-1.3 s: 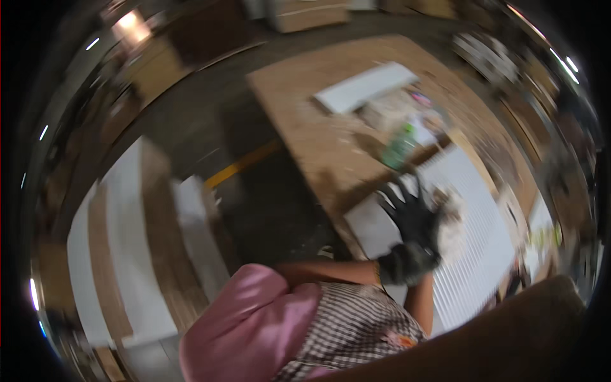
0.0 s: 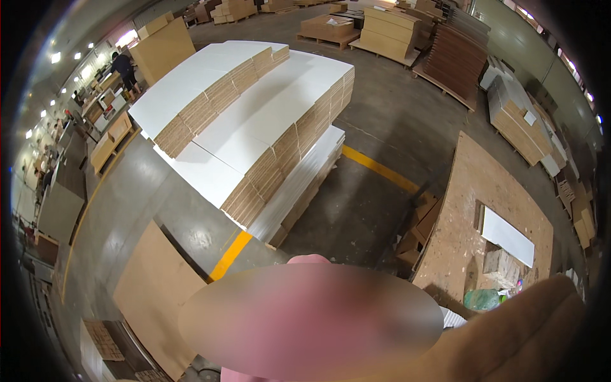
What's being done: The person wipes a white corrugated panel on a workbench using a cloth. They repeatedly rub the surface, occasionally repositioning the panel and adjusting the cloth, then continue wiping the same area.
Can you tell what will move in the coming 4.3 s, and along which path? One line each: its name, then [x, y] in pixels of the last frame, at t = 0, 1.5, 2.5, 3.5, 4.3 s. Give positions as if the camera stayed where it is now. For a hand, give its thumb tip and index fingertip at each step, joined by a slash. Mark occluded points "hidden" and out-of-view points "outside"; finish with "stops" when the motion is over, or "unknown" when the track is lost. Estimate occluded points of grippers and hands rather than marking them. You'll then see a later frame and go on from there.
white wiping cloth: [447, 370] [447, 370] [451, 367] outside outside
left hand: [420, 354]/[422, 361] outside [447, 341]/[457, 337] [447, 320]/[461, 306] [453, 313]/[462, 304]
right hand: [475, 343]/[485, 314] outside [450, 364]/[458, 364] outside outside

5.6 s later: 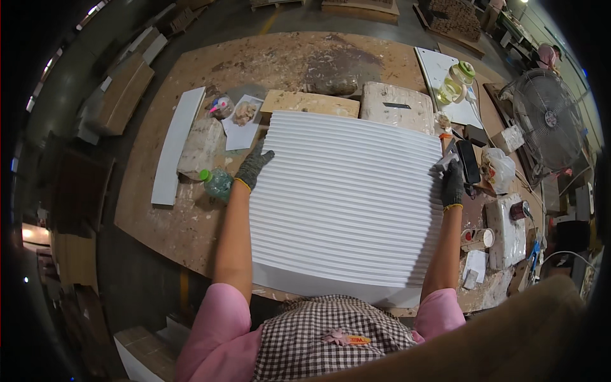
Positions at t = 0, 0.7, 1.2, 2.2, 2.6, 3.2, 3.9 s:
small metal scraper blade: hidden [443, 142] [453, 151] [350, 120] [304, 112] [309, 132] hidden
right hand: [453, 160]/[447, 159] [427, 151]/[427, 156] [449, 156]/[455, 162] [422, 131]/[422, 133] [315, 122]/[318, 120] [324, 131]/[327, 133] [293, 128]/[297, 133]

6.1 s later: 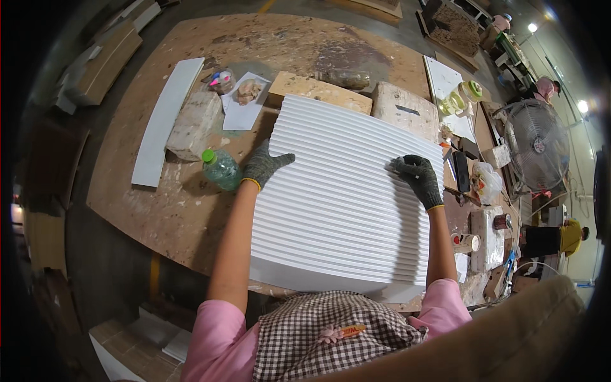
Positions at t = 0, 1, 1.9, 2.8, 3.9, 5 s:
small metal scraper blade: [390, 167] [350, 153] [400, 169] [442, 188] [370, 139] [443, 192]
left hand: [295, 160]/[270, 140] [285, 150]/[261, 135] unknown
right hand: [394, 166]/[394, 166] [358, 152]/[361, 153] [408, 167]/[406, 168] [445, 183]/[447, 183] [379, 145]/[378, 144] [439, 197]/[437, 200]

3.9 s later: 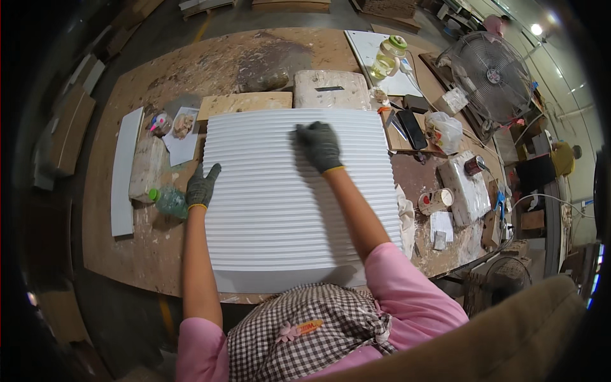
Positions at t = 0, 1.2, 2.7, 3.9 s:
small metal scraper blade: [297, 129] [392, 156] hidden hidden
left hand: [223, 164]/[203, 162] [271, 263]/[258, 238] [216, 241]/[204, 228] [220, 237]/[206, 223]
right hand: [307, 132]/[307, 131] [389, 162]/[389, 166] [304, 157]/[306, 154] [325, 143]/[324, 138]

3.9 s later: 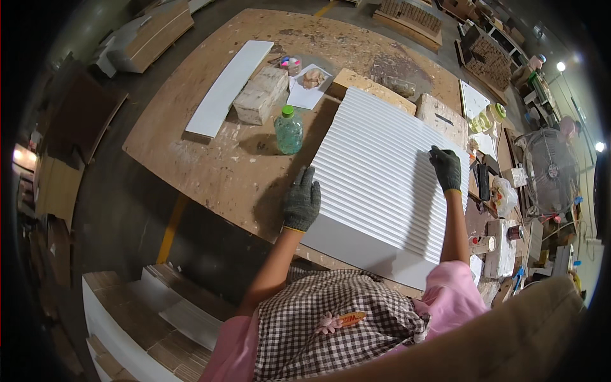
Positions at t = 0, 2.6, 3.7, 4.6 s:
left hand: [318, 185]/[310, 166] [309, 217]/[286, 193] [322, 210]/[298, 183] [312, 180]/[306, 162]
right hand: [432, 157]/[432, 154] [343, 183]/[342, 183] [408, 200]/[411, 194] [377, 196]/[378, 187]

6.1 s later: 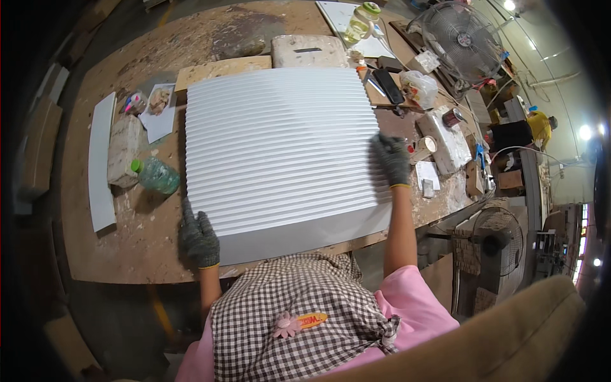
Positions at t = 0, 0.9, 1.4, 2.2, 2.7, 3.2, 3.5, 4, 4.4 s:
small metal scraper blade: hidden [328, 136] [300, 133] [257, 129] [297, 148] [336, 168] [309, 166] [257, 162] hidden
left hand: [200, 214]/[186, 200] [199, 216]/[184, 202] [201, 213]/[188, 200] [198, 216]/[185, 203] [197, 221]/[185, 210] [228, 236]/[195, 216] [231, 231]/[199, 212] stops
right hand: [376, 144]/[380, 137] [336, 141]/[333, 139] [383, 136]/[381, 129] [267, 127]/[265, 124] [364, 115]/[367, 110] [352, 175]/[344, 163] [218, 193]/[222, 189] [270, 163]/[264, 157] [247, 163]/[246, 159]

